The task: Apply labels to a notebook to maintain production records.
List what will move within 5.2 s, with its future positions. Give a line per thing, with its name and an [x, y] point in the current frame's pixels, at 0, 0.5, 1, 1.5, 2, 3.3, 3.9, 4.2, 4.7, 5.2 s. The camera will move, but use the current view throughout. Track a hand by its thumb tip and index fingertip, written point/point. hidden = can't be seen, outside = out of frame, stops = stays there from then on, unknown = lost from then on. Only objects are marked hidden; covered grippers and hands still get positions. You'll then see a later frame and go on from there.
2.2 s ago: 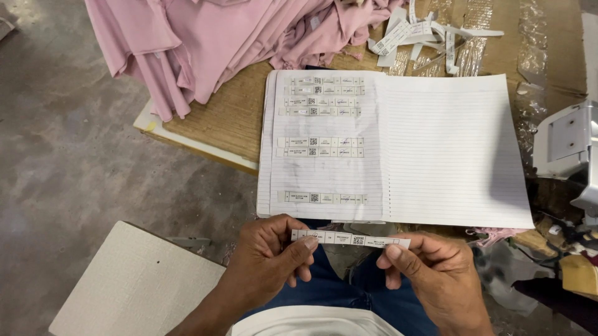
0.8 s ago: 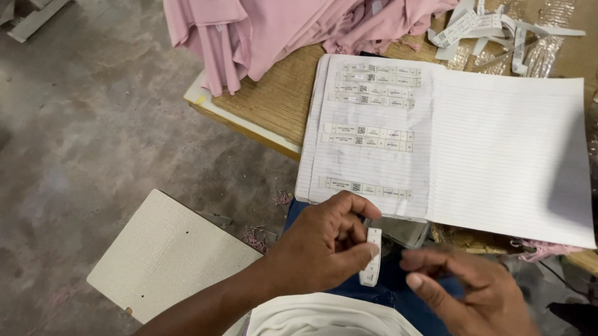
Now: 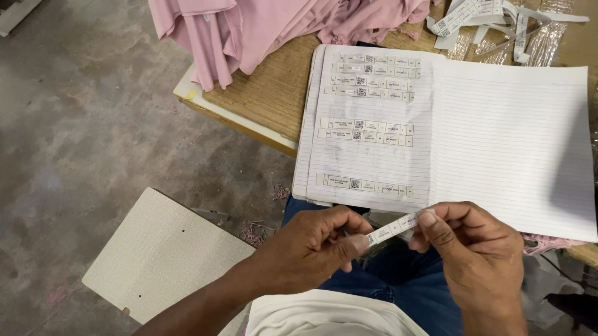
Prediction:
white QR-code label strip: [388, 231] [376, 220] [371, 221] [373, 215] [373, 210] [372, 163] [370, 162] [373, 159] [379, 163] [379, 163]
left hand: [362, 237]/[371, 238] [348, 223]/[346, 226] [342, 215]/[340, 221] [336, 209]/[334, 215] [330, 203]/[329, 211] [336, 151]/[323, 160] [340, 155]/[318, 148] [337, 154]/[319, 151] outside unknown
right hand: [425, 215]/[424, 217] [432, 218]/[425, 218] [430, 226]/[423, 225] [429, 217]/[424, 218] [427, 210]/[425, 213] [412, 165]/[418, 173] [411, 164]/[421, 176] [462, 176]/[469, 191] [424, 283]/[426, 293] [413, 270]/[412, 275]

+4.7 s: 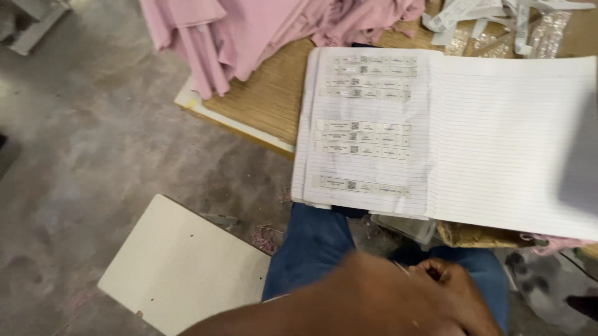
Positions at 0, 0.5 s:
right hand: [416, 272]/[419, 282] [408, 261]/[408, 266]

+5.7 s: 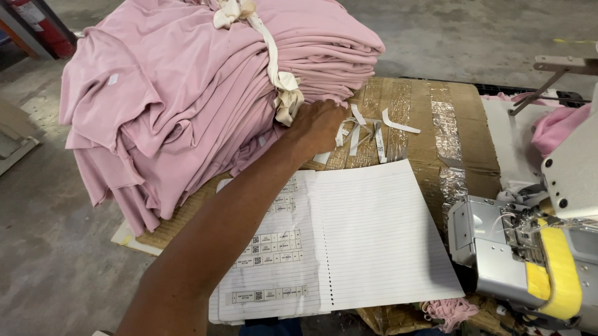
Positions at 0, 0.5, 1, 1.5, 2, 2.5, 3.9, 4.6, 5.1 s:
white QR-code label strip: hidden hidden [302, 165] [307, 265] [317, 307] [302, 294] [330, 295] [302, 312] outside
left hand: [330, 136]/[336, 124] [341, 132]/[340, 127] [314, 166]/[313, 168] [277, 266]/[277, 270] [271, 298]/[272, 305] [259, 285]/[260, 291] [299, 280]/[310, 271] [293, 301]/[299, 308] outside

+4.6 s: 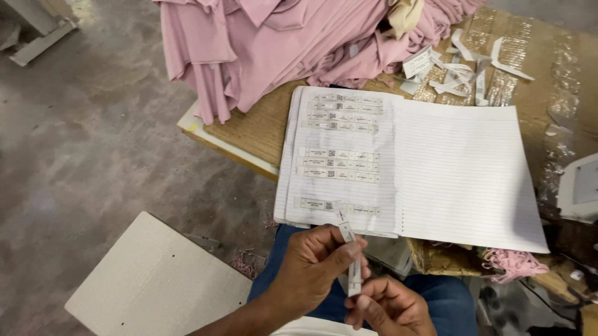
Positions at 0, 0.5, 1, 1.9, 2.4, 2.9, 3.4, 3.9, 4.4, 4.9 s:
white QR-code label strip: [352, 257] [366, 288] [362, 263] [351, 233] [354, 217] [355, 218] [355, 218] [353, 240] [358, 245] [359, 247]
left hand: [359, 246]/[361, 254] [355, 303]/[339, 312] [349, 274]/[343, 284] [318, 231]/[314, 240] [310, 210]/[309, 222] [310, 212]/[308, 225] [311, 212]/[309, 225] [309, 228]/[305, 240] [313, 230]/[307, 241] [316, 231]/[309, 244]
right hand: [363, 297]/[361, 294] [375, 281]/[379, 262] [399, 265]/[400, 260] [401, 240]/[404, 244] [402, 223]/[403, 229] [404, 224]/[403, 232] [404, 226]/[405, 231] [405, 253]/[404, 264] [414, 261]/[407, 266] [413, 263]/[407, 268]

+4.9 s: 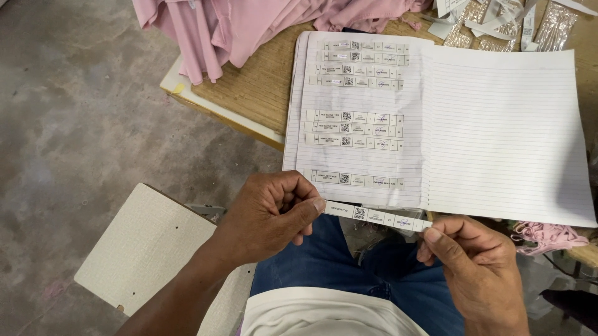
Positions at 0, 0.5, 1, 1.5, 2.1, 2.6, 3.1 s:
white QR-code label strip: [373, 217] [376, 212] outside hidden hidden hidden hidden
white QR-code label strip: hidden hidden hidden hidden outside [515, 113] [457, 260]
left hand: [324, 201]/[317, 215] [329, 195]/[322, 208] outside [521, 4]/outside outside [531, 90]/[527, 86] [474, 244]/[500, 250]
right hand: [432, 232]/[425, 237] [432, 230]/[425, 238] [402, 255]/[401, 266] [404, 246]/[399, 249] [415, 246]/[410, 252] [483, 239]/[475, 221] [490, 241]/[450, 219]

